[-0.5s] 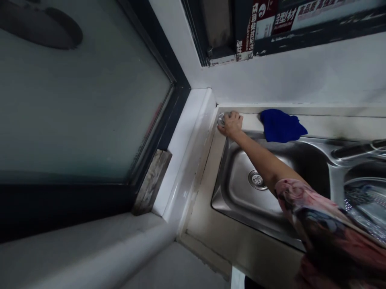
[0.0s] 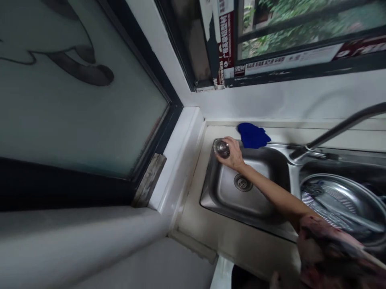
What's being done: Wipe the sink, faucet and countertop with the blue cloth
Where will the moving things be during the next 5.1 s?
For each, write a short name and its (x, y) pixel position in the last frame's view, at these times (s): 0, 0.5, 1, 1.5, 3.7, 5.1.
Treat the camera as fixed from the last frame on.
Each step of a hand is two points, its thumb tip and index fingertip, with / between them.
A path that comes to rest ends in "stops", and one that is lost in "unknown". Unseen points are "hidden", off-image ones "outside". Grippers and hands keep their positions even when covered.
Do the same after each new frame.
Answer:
blue cloth: (253, 135) (253, 135) (253, 135) (253, 132) (281, 208) (305, 237)
round metal drain cover: (221, 149) (240, 194) (246, 244) hidden hidden (287, 221)
right hand: (218, 155)/(221, 140) (239, 214)/(235, 180) (248, 259)/(236, 222) (244, 138)/(244, 131) (280, 218)/(274, 201) (301, 240)/(298, 225)

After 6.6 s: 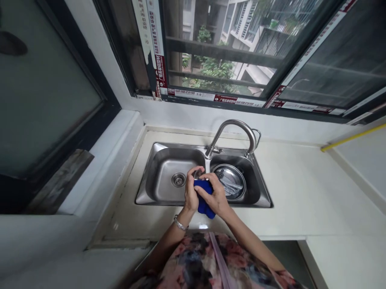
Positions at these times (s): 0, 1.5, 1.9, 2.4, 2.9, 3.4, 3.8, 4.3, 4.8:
blue cloth: (204, 197) (211, 210) (218, 195) (207, 181) (200, 192) (212, 197) (205, 190) (220, 206) (220, 202)
round metal drain cover: (198, 176) (202, 190) (189, 180) (193, 185) (192, 184) (196, 184) (199, 188) (209, 188) (208, 187)
left hand: (190, 176)/(199, 171) (202, 192)/(206, 185) (176, 170)/(186, 165) (184, 175)/(193, 171) (183, 177)/(190, 174) (188, 173)/(197, 172) (197, 180)/(204, 174) (217, 196)/(211, 174) (211, 190)/(203, 170)
right hand: (197, 187)/(199, 181) (206, 182)/(208, 190) (224, 178)/(222, 179) (204, 183)/(201, 175) (198, 192)/(196, 187) (213, 186)/(210, 181) (202, 186)/(201, 177) (217, 181)/(211, 182) (217, 187)/(213, 185)

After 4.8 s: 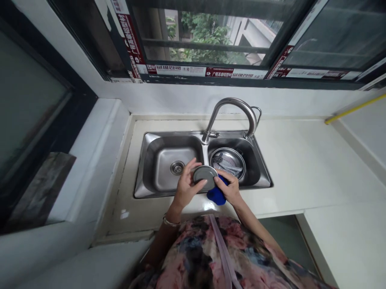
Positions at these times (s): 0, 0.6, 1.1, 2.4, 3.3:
blue cloth: (218, 192) (217, 190) (200, 189) (221, 202) (208, 192)
round metal drain cover: (204, 178) (203, 180) hidden (205, 189) (200, 186)
left hand: (207, 182)/(197, 160) (208, 182)/(203, 167) (195, 173)/(201, 166) (210, 195)/(199, 162) (211, 183)/(212, 179)
right hand: (214, 178)/(209, 174) (212, 181)/(208, 176) (199, 185)/(195, 177) (210, 192)/(207, 188) (207, 184)/(206, 179)

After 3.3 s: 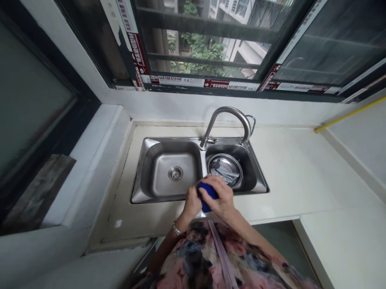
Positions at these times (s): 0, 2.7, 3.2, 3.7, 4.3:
blue cloth: (207, 195) hidden hidden hidden (245, 202)
round metal drain cover: (200, 190) (111, 115) (109, 118) (110, 112) (113, 111)
left hand: (210, 187)/(211, 183) (115, 121)/(105, 110) (115, 121)/(107, 116) (117, 115)/(110, 112) (113, 109)/(105, 111)

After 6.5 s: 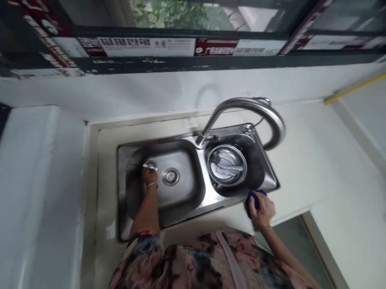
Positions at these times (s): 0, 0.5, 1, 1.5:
blue cloth: (253, 201) (261, 198) (270, 198) (295, 150)
left hand: (154, 166)/(149, 165) (173, 165)/(171, 160) (207, 204)/(198, 192) (210, 209)/(201, 197)
right hand: (251, 198)/(252, 193) (250, 189)/(249, 185) (262, 189)/(259, 183) (303, 141)/(297, 142)

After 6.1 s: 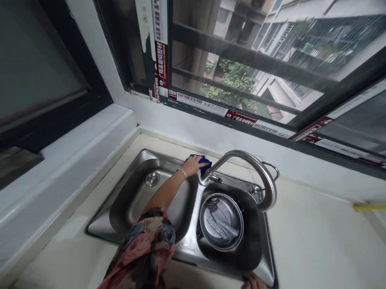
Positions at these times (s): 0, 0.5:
blue cloth: (201, 163) (170, 153)
left hand: (199, 168)/(208, 163) (166, 158)/(174, 153)

